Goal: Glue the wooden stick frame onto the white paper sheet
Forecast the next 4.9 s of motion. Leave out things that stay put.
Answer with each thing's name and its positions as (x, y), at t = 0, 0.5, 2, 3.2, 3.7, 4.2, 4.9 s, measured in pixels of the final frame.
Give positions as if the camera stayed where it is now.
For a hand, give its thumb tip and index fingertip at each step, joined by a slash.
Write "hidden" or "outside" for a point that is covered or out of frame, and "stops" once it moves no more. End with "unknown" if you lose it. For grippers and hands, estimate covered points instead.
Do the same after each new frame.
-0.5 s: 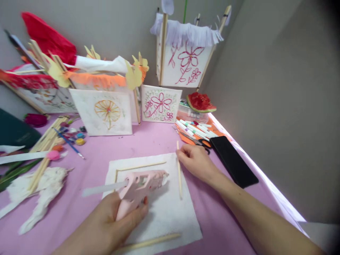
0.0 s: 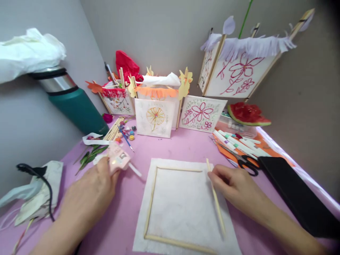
pink hot glue gun: (116, 160) (103, 170) stops
thin wooden stick: (215, 195) (213, 209) (210, 209) stops
left hand: (118, 171)/(109, 166) (166, 176)/(165, 178) (180, 169)/(183, 170) (193, 238)/outside (193, 238)/(192, 254) (191, 237)/(193, 253) (186, 172)/(188, 170)
right hand: (210, 174)/(223, 187) (212, 187)/(218, 199) (207, 185)/(211, 195) (207, 185)/(209, 191) stops

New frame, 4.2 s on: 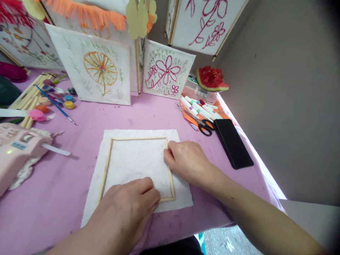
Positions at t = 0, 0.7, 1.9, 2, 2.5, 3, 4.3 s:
left hand: (150, 197)/(152, 208) (146, 140)/(151, 138) (148, 137)/(154, 138) (147, 135)/(153, 138) (138, 124)/(146, 123) (132, 196)/(147, 185) (143, 238)/(138, 217)
right hand: (168, 150)/(170, 154) (168, 147)/(172, 153) (169, 145)/(171, 154) (170, 144)/(173, 153) (171, 141)/(174, 150) (171, 133)/(170, 142) (153, 146)/(149, 145)

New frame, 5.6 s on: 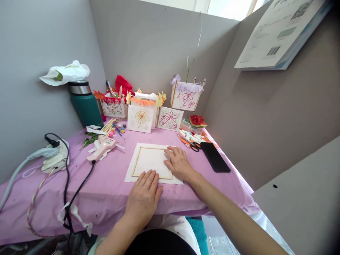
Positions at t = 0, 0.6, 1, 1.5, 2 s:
right hand: (165, 161)/(164, 152) (177, 150)/(172, 146) (177, 154)/(170, 150) (177, 156)/(172, 154) (181, 152)/(180, 152)

